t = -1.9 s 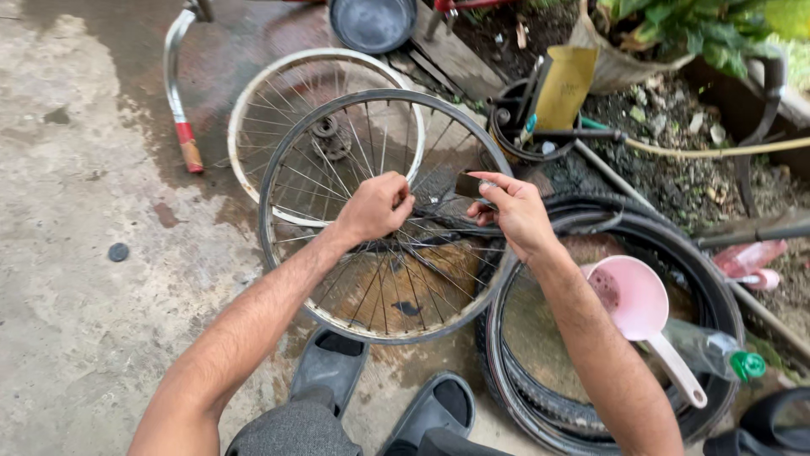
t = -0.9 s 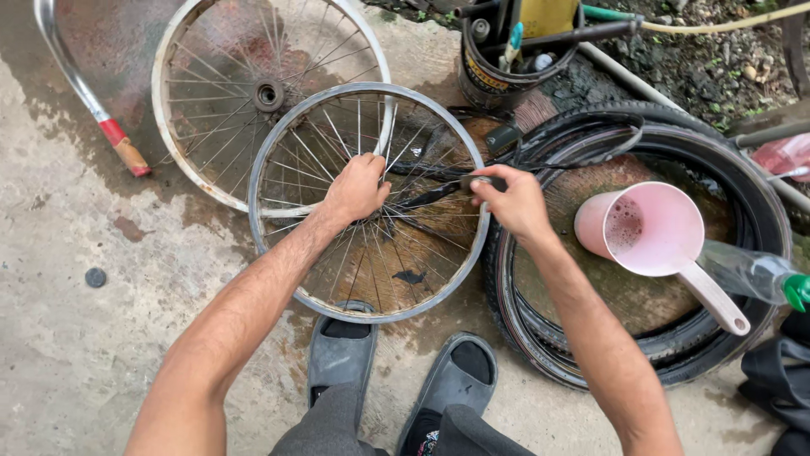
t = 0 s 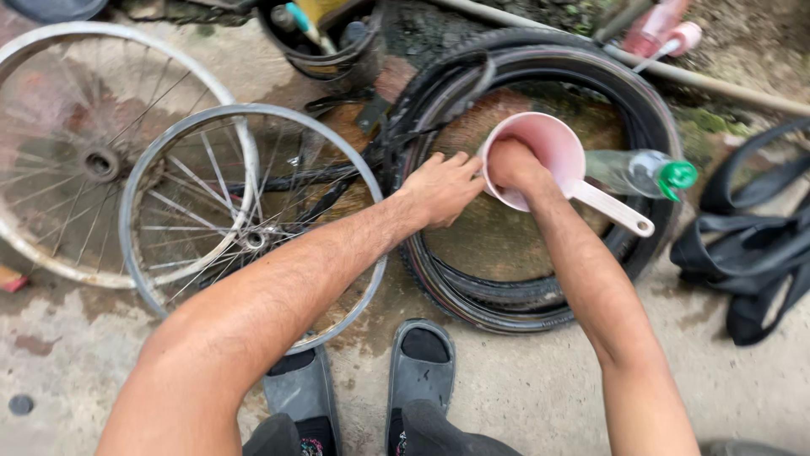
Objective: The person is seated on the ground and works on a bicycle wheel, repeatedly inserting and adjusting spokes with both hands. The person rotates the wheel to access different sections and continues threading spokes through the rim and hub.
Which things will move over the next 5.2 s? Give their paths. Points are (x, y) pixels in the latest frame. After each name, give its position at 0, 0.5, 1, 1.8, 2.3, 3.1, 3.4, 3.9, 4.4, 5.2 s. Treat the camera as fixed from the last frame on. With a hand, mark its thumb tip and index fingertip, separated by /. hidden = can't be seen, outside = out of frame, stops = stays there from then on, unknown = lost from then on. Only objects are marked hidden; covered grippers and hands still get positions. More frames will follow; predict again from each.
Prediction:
small silver spoked bicycle wheel: (253, 231) (253, 231) (242, 219) (251, 220) (247, 218) (244, 217) (246, 221) (247, 221) (257, 216) (272, 209)
small dark piece of sandpaper: (467, 143) (429, 135) (351, 138) (260, 141) (270, 192) (263, 162) (268, 147) (295, 171) (277, 188) (283, 157)
left hand: (452, 208)/(472, 187) (251, 173)/(244, 167) (247, 204)/(240, 206) (253, 201)/(254, 205) (251, 201)/(251, 206) (246, 198)/(244, 205) (248, 200)/(246, 206) (254, 206)/(243, 199) (269, 210)/(253, 201) (274, 204)/(279, 201)
right hand: (492, 174)/(490, 169) (433, 147)/(438, 134) (259, 172)/(266, 162) (260, 147)/(271, 144) (264, 172)/(269, 171) (262, 156)/(267, 153) (264, 135)/(274, 133) (290, 162)/(293, 162) (276, 169)/(270, 177) (283, 149)/(278, 156)

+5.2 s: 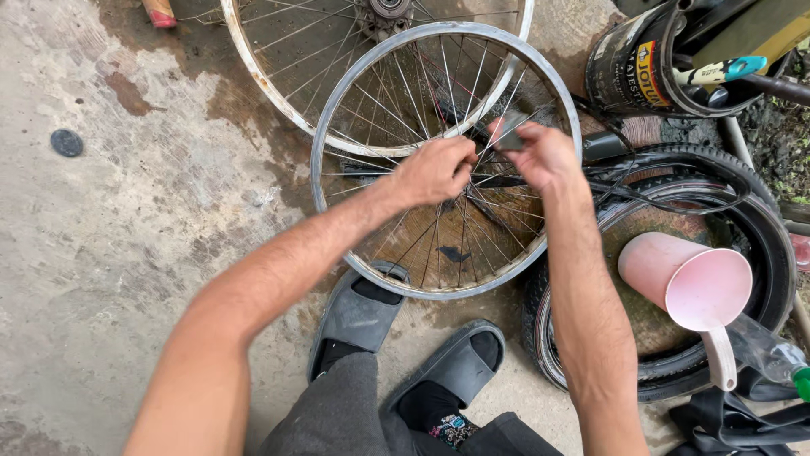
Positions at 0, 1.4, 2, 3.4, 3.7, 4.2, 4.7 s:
small silver spoked bicycle wheel: (447, 161) (438, 162) (434, 165) (431, 165) stops
small dark piece of sandpaper: (511, 132) (501, 149) (506, 129) hidden hidden hidden hidden
left hand: (466, 168)/(468, 165) (470, 173)/(460, 156) (467, 174)/(476, 132) (464, 174)/(456, 160) (466, 172)/(456, 160) (461, 175)/(454, 163) (462, 177)/(452, 166)
right hand: (522, 128)/(505, 123) (519, 135)/(501, 128) (525, 125)/(508, 116) (514, 146)/(502, 118) (516, 154)/(511, 125) (497, 172)/(483, 145) (504, 158)/(488, 133)

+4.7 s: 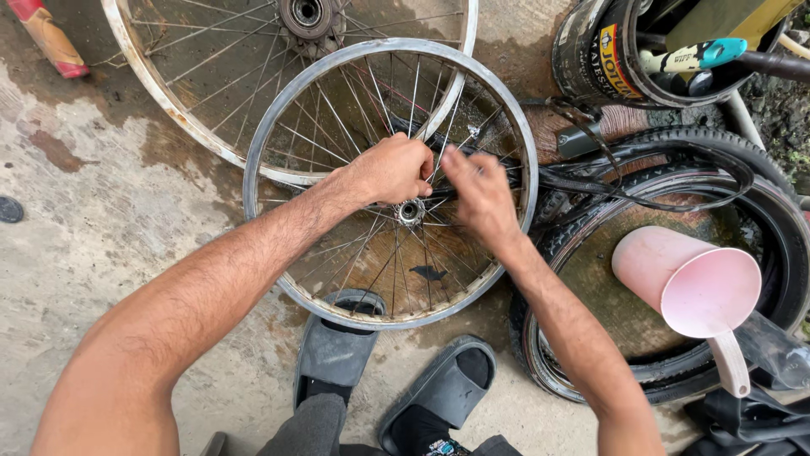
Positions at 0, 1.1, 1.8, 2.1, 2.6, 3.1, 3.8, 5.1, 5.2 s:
small dark piece of sandpaper: hidden hidden hidden hidden hidden (445, 166) (443, 172) (447, 149) (445, 163)
left hand: (430, 192)/(419, 182) (427, 191)/(417, 181) (428, 194)/(415, 180) (428, 195)/(416, 177) (428, 198)/(422, 175) (437, 168)/(423, 172) (430, 169)/(420, 173) (429, 178)/(417, 175) (428, 176)/(418, 173)
right hand: (472, 168)/(451, 145) (461, 166)/(457, 138) (470, 163)/(452, 154) (476, 163)/(456, 143) (508, 126)/(502, 111) (456, 157)/(445, 143) (465, 158)/(449, 150) stops

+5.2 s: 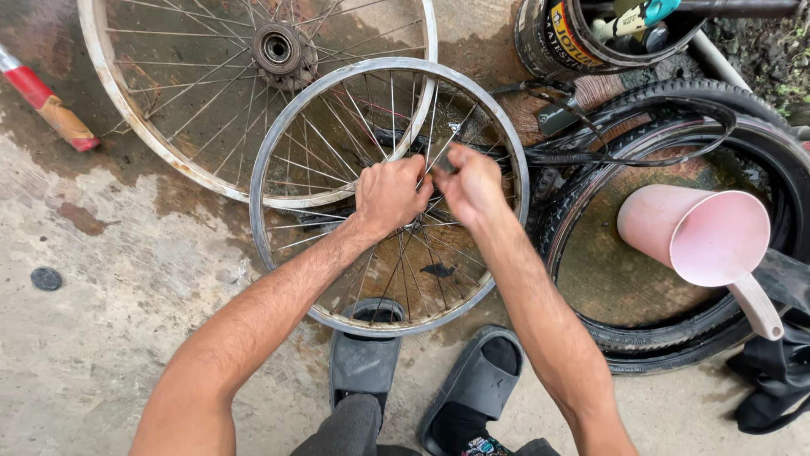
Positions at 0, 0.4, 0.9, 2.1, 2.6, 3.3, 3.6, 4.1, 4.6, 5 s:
small silver spoked bicycle wheel: (389, 196) (389, 198) (390, 198) (402, 201) (405, 198) (403, 196) (400, 194) (400, 205) (391, 212) (386, 241)
small dark piece of sandpaper: (442, 160) (441, 162) (431, 163) hidden hidden (441, 167) (458, 136) (490, 126) (524, 202) (520, 201)
left hand: (426, 178)/(415, 177) (424, 186)/(415, 178) (427, 188)/(413, 182) (433, 181)/(422, 179) (433, 190)/(422, 179) (435, 188)/(421, 177) (431, 187)/(420, 180) (421, 168)/(414, 166) (479, 127)/(481, 88) (487, 143)/(466, 99)
right hand: (459, 150)/(444, 142) (457, 149)/(445, 140) (443, 149)/(438, 142) (438, 171)/(441, 149) (448, 151)/(443, 136) (448, 164)/(442, 157) (459, 145)/(452, 142) (486, 124)/(489, 111) (517, 193)/(517, 190) (507, 214)/(519, 197)

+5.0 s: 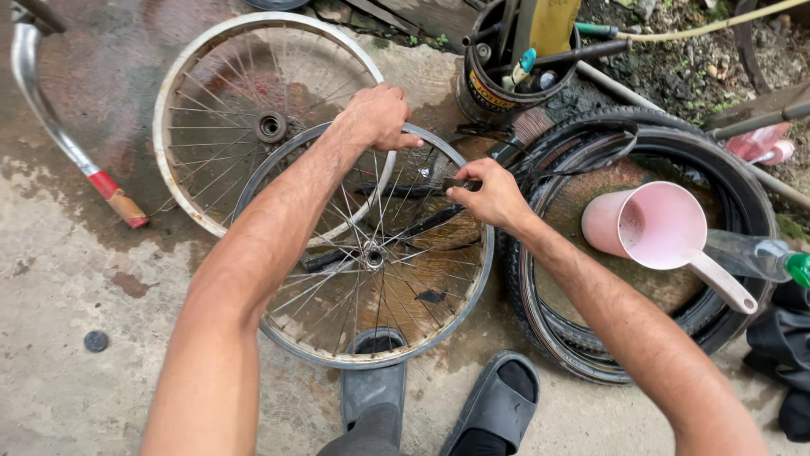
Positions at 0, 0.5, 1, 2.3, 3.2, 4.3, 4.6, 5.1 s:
small silver spoked bicycle wheel: (364, 244) (349, 263) (448, 262) (490, 264) (399, 306) (398, 299) (403, 294) (415, 295)
small dark piece of sandpaper: (458, 185) (470, 169) (628, 168) (642, 202) (338, 263) (346, 271) (350, 269) (365, 284)
left hand: (420, 148)/(400, 126) (418, 156)/(376, 133) (527, 170)/(470, 143) (527, 170)/(489, 163) (317, 279)/(306, 243) (323, 283)/(319, 242) (331, 278)/(329, 232) (351, 281)/(348, 248)
right hand: (451, 196)/(459, 184) (464, 189)/(465, 176) (615, 184)/(622, 159) (655, 217)/(637, 195) (366, 280)/(331, 247) (384, 282)/(345, 264) (382, 278)/(348, 269) (393, 287)/(353, 269)

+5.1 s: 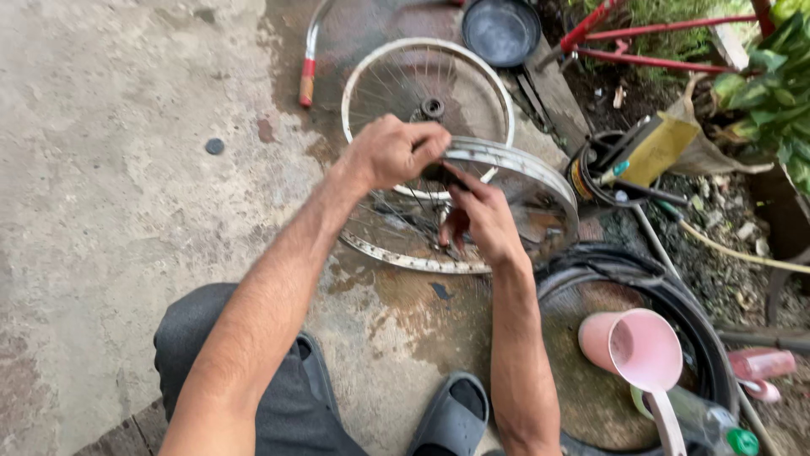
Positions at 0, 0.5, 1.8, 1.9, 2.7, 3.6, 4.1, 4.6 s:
small silver spoked bicycle wheel: (456, 206) (453, 194) (445, 198) (441, 197) (440, 194) (463, 200) stops
small dark piece of sandpaper: (437, 172) (437, 164) (440, 165) (437, 178) (439, 185) (444, 166) (455, 153) (457, 151)
left hand: (446, 143)/(441, 153) (449, 122)/(439, 120) (428, 105)/(419, 120) (422, 104)/(415, 123) (419, 101)/(414, 118) (445, 117)/(440, 122) (455, 123)/(450, 125) (456, 125)/(445, 135)
right hand: (454, 181)/(436, 162) (446, 178)/(443, 153) (442, 177)/(441, 149) (441, 187)/(440, 162) (443, 196)/(444, 161) (454, 174)/(443, 149) (468, 163)/(449, 148) (470, 160)/(452, 142)

